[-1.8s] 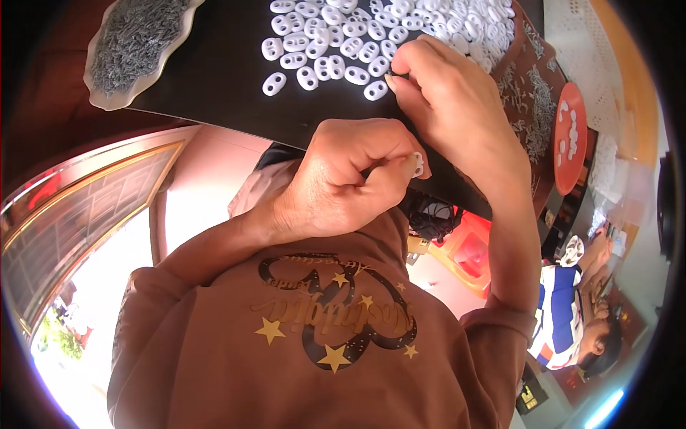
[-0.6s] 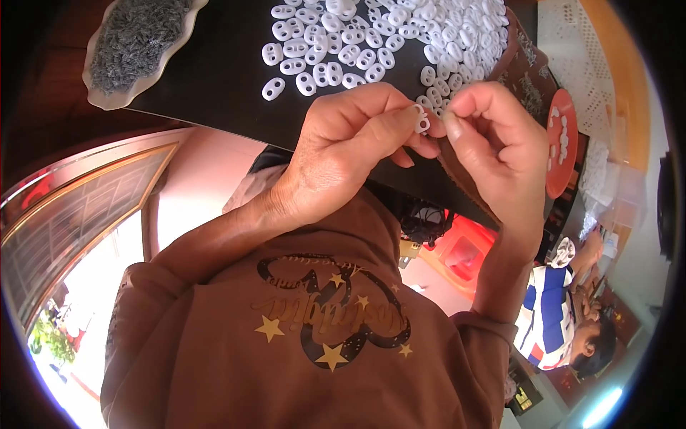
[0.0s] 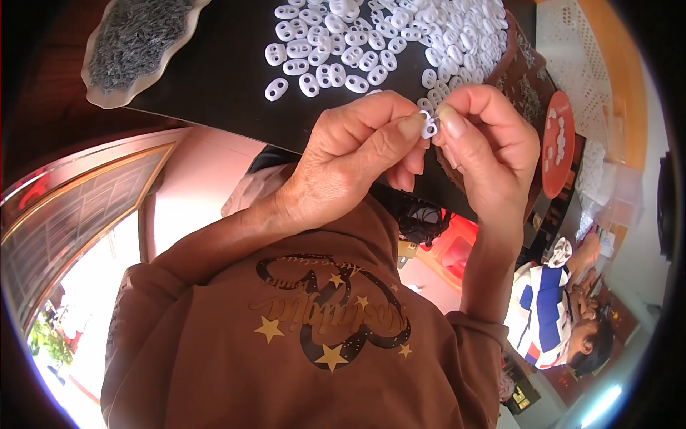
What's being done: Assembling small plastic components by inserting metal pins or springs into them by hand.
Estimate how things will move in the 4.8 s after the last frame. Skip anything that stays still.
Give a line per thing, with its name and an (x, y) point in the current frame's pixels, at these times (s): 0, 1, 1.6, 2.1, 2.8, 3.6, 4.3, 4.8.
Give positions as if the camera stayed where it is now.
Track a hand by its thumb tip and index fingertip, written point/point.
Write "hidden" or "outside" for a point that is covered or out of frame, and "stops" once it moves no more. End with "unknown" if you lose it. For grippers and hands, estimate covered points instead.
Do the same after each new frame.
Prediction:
white plastic cord-lock plunger: (427, 124) (421, 137) (422, 142) (420, 147) (424, 150) (428, 149) (424, 146) (422, 147)
small metal coil spring: (435, 119) hidden hidden hidden hidden (439, 145) (433, 145) (430, 146)
left hand: (413, 121)/(426, 138) (411, 134)/(420, 155) (410, 136)/(416, 159) (411, 140)/(414, 165) (418, 152)/(423, 168) (420, 147)/(424, 168) (410, 141)/(418, 164) (410, 141)/(416, 165)
right hand: (447, 118)/(445, 118) (435, 129)/(440, 138) (438, 135)/(446, 141) (432, 133)/(438, 147) (440, 149)/(448, 153) (453, 145)/(448, 150) (444, 146)/(448, 145) (438, 141)/(446, 152)

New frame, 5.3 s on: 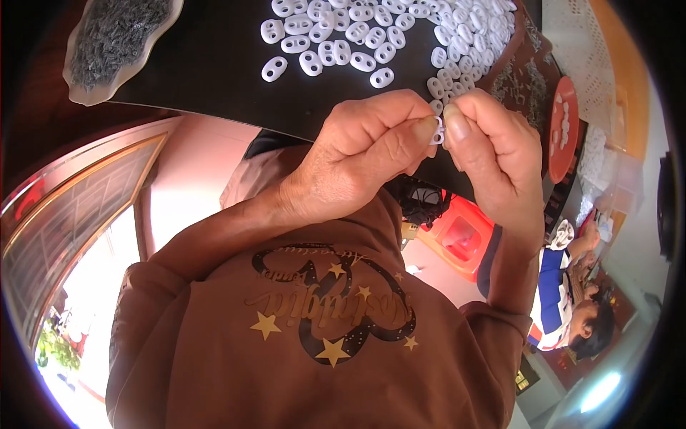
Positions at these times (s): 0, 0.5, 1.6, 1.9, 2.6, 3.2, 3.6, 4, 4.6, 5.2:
white plastic cord-lock plunger: (436, 131) (432, 134) (436, 127) (437, 130) (436, 130) (425, 120) (460, 107) (466, 121) (469, 128) (442, 127)
small metal coil spring: hidden hidden hidden hidden (444, 129) (442, 129) (451, 132) (460, 135) (474, 140) hidden
left hand: (429, 127)/(434, 150) (423, 126)/(428, 151) (428, 123)/(432, 145) (427, 125)/(433, 147) (428, 124)/(433, 147) (410, 114)/(421, 135) (435, 90)/(443, 125) (443, 104)/(451, 138) (446, 107)/(452, 145) (428, 118)/(433, 142)
right hand: (445, 123)/(458, 137) (444, 122)/(450, 135) (446, 114)/(453, 114) (444, 114)/(455, 120) (451, 125)/(452, 131) (456, 140)/(461, 134) (459, 137)/(463, 133) (466, 152)/(468, 135) (486, 139)/(478, 135) (487, 132)/(481, 122)

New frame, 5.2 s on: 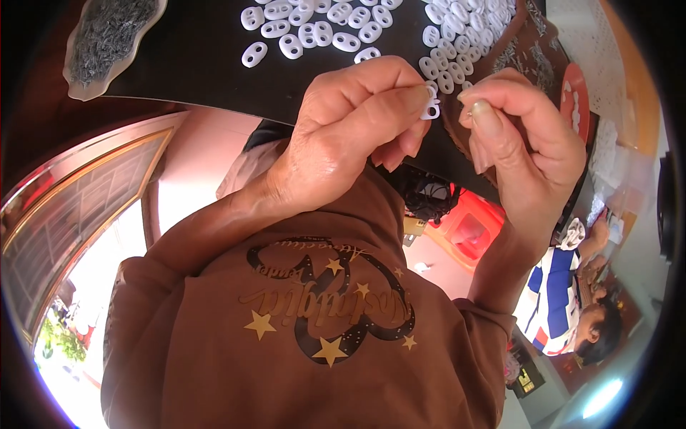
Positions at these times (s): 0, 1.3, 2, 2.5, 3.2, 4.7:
white plastic cord-lock plunger: (430, 102) (426, 98) (424, 104) (424, 100) (439, 153) (483, 187)
left hand: (413, 92)/(421, 119) (409, 95)/(428, 114) (410, 99)/(418, 126) (409, 91)/(417, 122) (424, 149)/(426, 160) (474, 183)/(465, 195)
right hand: (482, 106)/(475, 96) (443, 65)/(434, 72) (453, 77)/(434, 88) (449, 91)/(434, 89) (542, 154)/(537, 149) (534, 149)/(537, 149)

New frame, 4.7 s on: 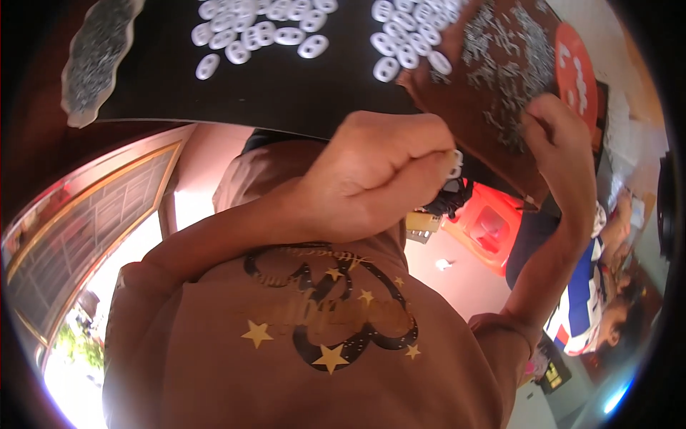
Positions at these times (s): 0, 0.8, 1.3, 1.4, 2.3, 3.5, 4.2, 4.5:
white plastic cord-lock plunger: (456, 164) (420, 99) (345, 47) (353, 51) (351, 62) (344, 64) (344, 69) (337, 71)
small metal coil spring: hidden hidden (393, 34) (382, 34) hidden (372, 61) (358, 67) (356, 66)
left hand: (441, 160)/(436, 176) (405, 86)/(422, 114) (322, 42)/(348, 76) (332, 50)/(357, 81) (333, 67)/(357, 82) (326, 62)/(352, 90) (331, 70)/(349, 96) (321, 70)/(348, 97)
right hand: (531, 120)/(535, 120) (458, 108)/(446, 85) (407, 24)/(407, 28) (395, 22)/(394, 29) unknown

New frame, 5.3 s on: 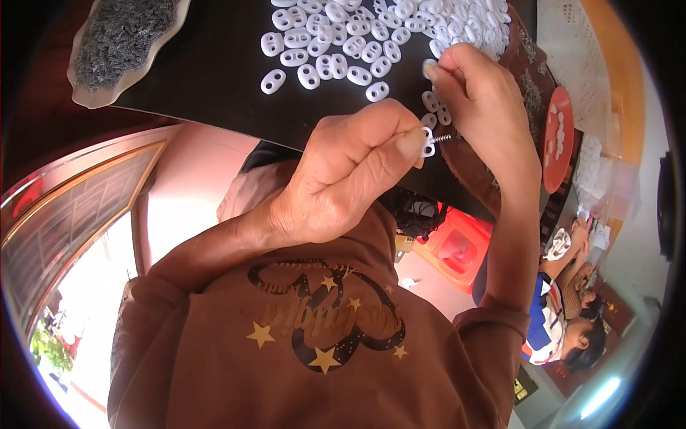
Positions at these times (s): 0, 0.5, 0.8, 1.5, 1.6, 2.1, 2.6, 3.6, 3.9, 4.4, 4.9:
white plastic cord-lock plunger: (427, 143) (415, 124) (410, 114) (424, 129) (425, 131) (426, 126) (422, 128) (415, 129) (413, 125) stops
small metal coil spring: (441, 138) (428, 119) (424, 108) (434, 126) (434, 127) hidden hidden hidden hidden hidden hidden
white oval two-hole cord-lock housing: (430, 68) (415, 50) (417, 58) (447, 121) (445, 124) (442, 124) (435, 123) (437, 123) hidden hidden hidden
left hand: (415, 143)/(416, 149) (401, 123)/(406, 134) (399, 116)/(406, 128) (411, 131)/(414, 141) (412, 132)/(414, 142) (418, 127)/(413, 146) (417, 127)/(413, 149) (405, 128)/(406, 148) (403, 127)/(411, 138) (399, 118)/(403, 138) (392, 124)/(396, 146)
right hand: (442, 71)/(456, 70) (424, 56)/(438, 47) (423, 64)/(441, 66) (457, 118)/(458, 126) (455, 119)/(457, 129) (450, 109)/(448, 122) (440, 108)/(442, 122) (442, 105)/(451, 130) (455, 85)/(463, 106) (435, 67)/(446, 69) (453, 55)/(461, 58)

